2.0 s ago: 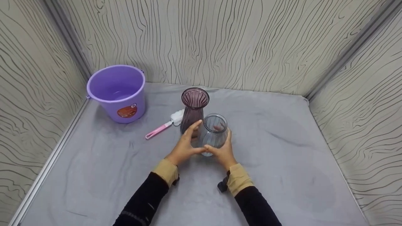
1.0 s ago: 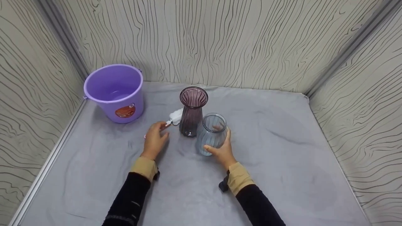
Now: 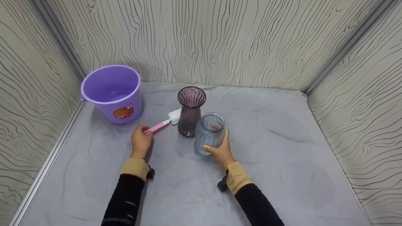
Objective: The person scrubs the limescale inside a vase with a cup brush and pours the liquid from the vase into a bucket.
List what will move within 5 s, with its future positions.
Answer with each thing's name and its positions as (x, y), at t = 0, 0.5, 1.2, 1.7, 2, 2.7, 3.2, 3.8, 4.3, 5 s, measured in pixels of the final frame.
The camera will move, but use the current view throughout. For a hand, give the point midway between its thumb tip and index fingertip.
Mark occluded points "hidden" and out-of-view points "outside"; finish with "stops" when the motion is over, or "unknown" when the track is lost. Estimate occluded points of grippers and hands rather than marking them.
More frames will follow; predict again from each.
pink-handled cup brush with white sponge: (163, 123) (163, 120) (154, 119) (148, 118) (144, 116) (140, 110) (166, 109) (195, 115) (203, 120) (211, 129)
left hand: (155, 135) (156, 129) (139, 127) (128, 124) (122, 121) (110, 115) (135, 109) (173, 111) (197, 115) (219, 122)

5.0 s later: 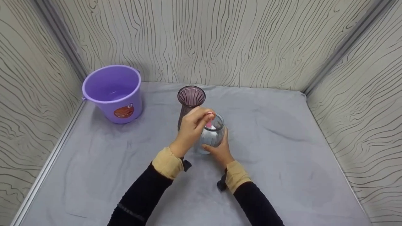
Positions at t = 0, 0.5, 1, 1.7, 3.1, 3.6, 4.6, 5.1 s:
pink-handled cup brush with white sponge: (210, 127) (211, 135) (212, 136) (215, 137) stops
left hand: (219, 121) (224, 128) (225, 129) (225, 127) (222, 123) stops

